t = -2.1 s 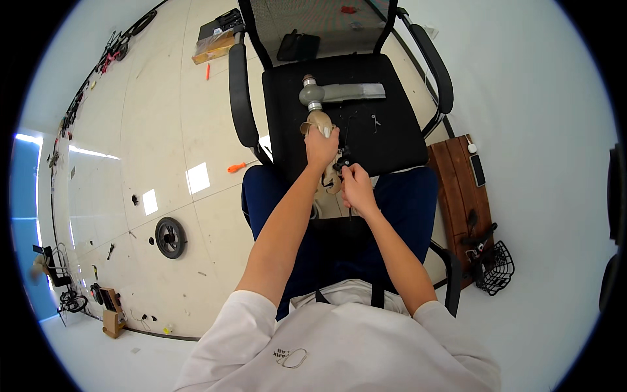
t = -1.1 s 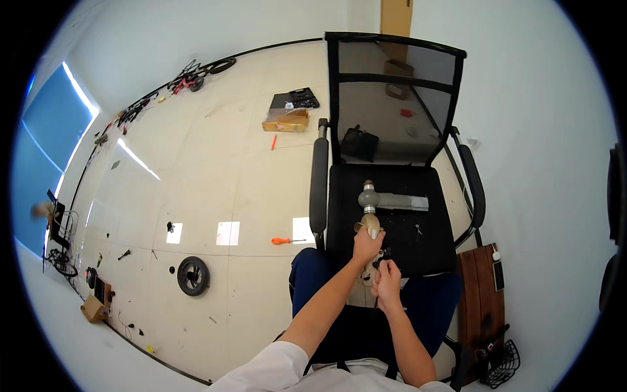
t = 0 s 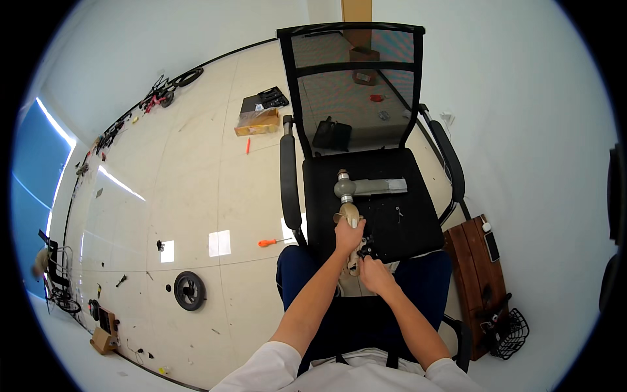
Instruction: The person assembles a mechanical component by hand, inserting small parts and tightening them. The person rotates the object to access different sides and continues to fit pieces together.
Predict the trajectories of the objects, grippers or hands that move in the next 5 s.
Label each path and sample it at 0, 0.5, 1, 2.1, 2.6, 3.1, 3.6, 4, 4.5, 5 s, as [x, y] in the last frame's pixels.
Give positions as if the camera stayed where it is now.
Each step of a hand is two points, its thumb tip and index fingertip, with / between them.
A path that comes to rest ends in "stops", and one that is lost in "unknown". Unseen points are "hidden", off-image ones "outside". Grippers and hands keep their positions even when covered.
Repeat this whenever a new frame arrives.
right hand: [362, 260]/[367, 266] [367, 254]/[370, 264] [371, 251]/[379, 257] [372, 252]/[377, 256] [371, 252]/[374, 254] [371, 252]/[376, 258] [366, 260]/[374, 260] [367, 263]/[375, 259] [373, 249]/[373, 247] [368, 251]/[370, 254]

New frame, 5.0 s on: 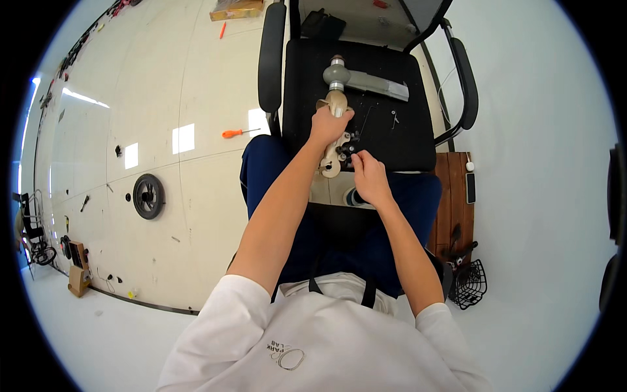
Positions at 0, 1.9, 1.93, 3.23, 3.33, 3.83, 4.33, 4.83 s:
long black hex key: [351, 157] [345, 151] [344, 152] hidden hidden hidden [344, 178] [378, 178]
left hand: [351, 113]/[337, 117] [341, 120]/[328, 123] [341, 120]/[328, 123] [342, 115]/[339, 115] [338, 113]/[341, 114] [334, 104]/[349, 110] [342, 102]/[360, 115] [325, 97]/[359, 115]
right hand: [355, 156]/[355, 161] [349, 153]/[360, 149] [353, 148]/[364, 146] [327, 108]/[331, 109] [325, 109]/[329, 109] [308, 132]/[312, 130] [329, 202]/[332, 199] [394, 200]/[392, 192]

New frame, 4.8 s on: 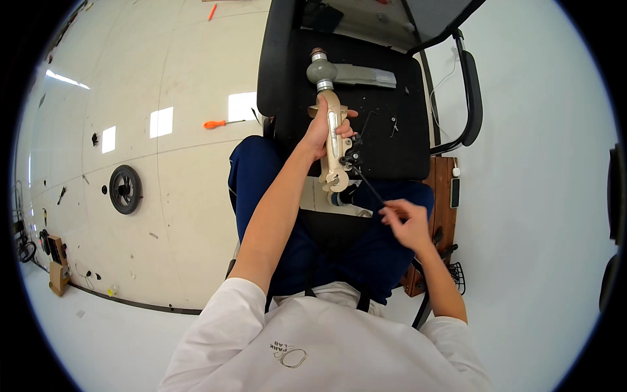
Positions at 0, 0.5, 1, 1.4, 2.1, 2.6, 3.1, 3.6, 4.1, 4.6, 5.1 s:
long black hex key: [369, 186] [336, 141] [354, 192] [367, 148] [351, 188] [357, 145] [358, 190] [325, 132] hidden hidden hidden
left hand: [320, 94]/[355, 117] [313, 96]/[341, 113] [324, 94]/[354, 121] [318, 92]/[348, 119] [324, 94]/[353, 122] [322, 94]/[351, 122] [323, 94]/[352, 121] [320, 91]/[345, 110] [342, 96]/[358, 119] [336, 148]/[333, 147] [341, 151]/[338, 153]
right hand: [385, 211]/[384, 202] [331, 117]/[330, 111] [349, 228]/[346, 221] [389, 141]/[384, 132] [347, 213]/[346, 204] [368, 122]/[371, 114] [352, 229]/[352, 222] [321, 137]/[325, 127] [335, 192]/[339, 188] [324, 183]/[330, 184] [355, 194]/[353, 180]

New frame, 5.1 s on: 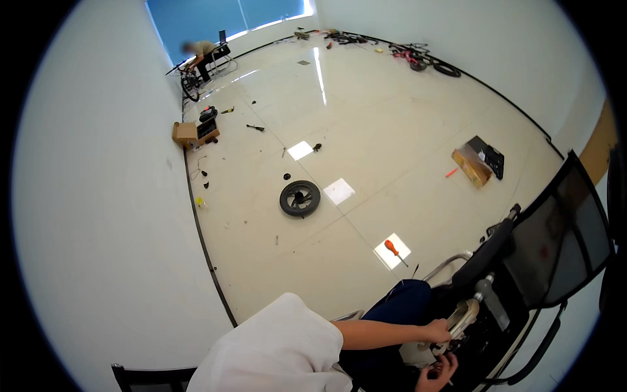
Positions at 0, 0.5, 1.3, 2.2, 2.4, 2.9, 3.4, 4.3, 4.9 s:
long black hex key: hidden [439, 354] [436, 352] [436, 342] [442, 337] [456, 329] [457, 323] hidden hidden
left hand: [447, 337]/[443, 337] [442, 331]/[437, 326] [432, 343]/[423, 346] [435, 329]/[431, 341] [433, 324]/[432, 335] [433, 330]/[434, 340] [434, 335]/[435, 347] [436, 341]/[438, 347] [437, 338]/[432, 349]
right hand: [435, 363]/[443, 355] [430, 369]/[431, 369] [425, 366]/[424, 364] [425, 356]/[427, 353] [437, 355]/[439, 350] [474, 327]/[476, 323] [472, 312]/[479, 307] [424, 344]/[425, 337] [434, 368]/[440, 366]

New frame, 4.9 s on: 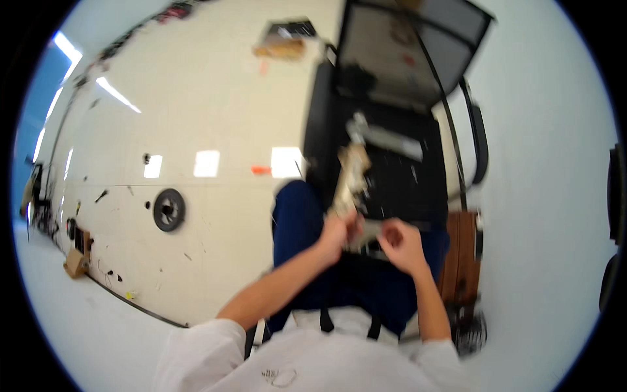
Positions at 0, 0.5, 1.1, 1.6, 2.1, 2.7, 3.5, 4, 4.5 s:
beige scooter fork with gray frame tube and brake caliper: [355, 163] [356, 164] [356, 165] [359, 158] [354, 177] [354, 159] [363, 162] [355, 175] [359, 166]
left hand: [354, 210]/[361, 221] [360, 203]/[361, 215] [360, 199]/[363, 211] [364, 200]/[366, 212] [364, 206]/[366, 216] [351, 206]/[356, 215] [361, 211]/[360, 207] [364, 214]/[355, 192] [359, 209]/[348, 192]
right hand: [380, 237]/[383, 230] [355, 230]/[356, 214] [397, 162]/[397, 160] [337, 183]/[331, 176] [349, 162]/[350, 158] [361, 237]/[362, 233] [328, 211]/[328, 207] [347, 156]/[350, 155] [395, 174]/[402, 178]

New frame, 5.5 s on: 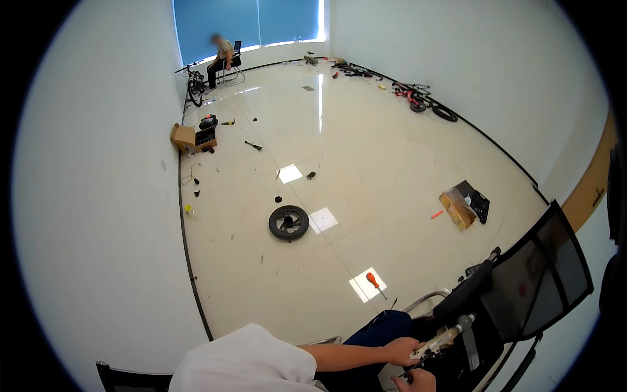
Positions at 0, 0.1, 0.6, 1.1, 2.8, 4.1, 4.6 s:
beige scooter fork with gray frame tube and brake caliper: [445, 339] [445, 339] [445, 339] [437, 336] [447, 325] stops
long black hex key: hidden hidden hidden hidden hidden [441, 342] [433, 364]
left hand: [417, 361]/[424, 343] [417, 361]/[425, 344] [414, 359]/[423, 348] [414, 367]/[417, 352] [420, 352]/[428, 331] [420, 351]/[428, 327] [422, 357]/[425, 334]
right hand: [399, 378]/[406, 376] [400, 376]/[407, 373] [398, 366]/[408, 361] [438, 330]/[439, 333] [442, 368]/[439, 372] [457, 337]/[454, 340] [429, 376]/[436, 369]

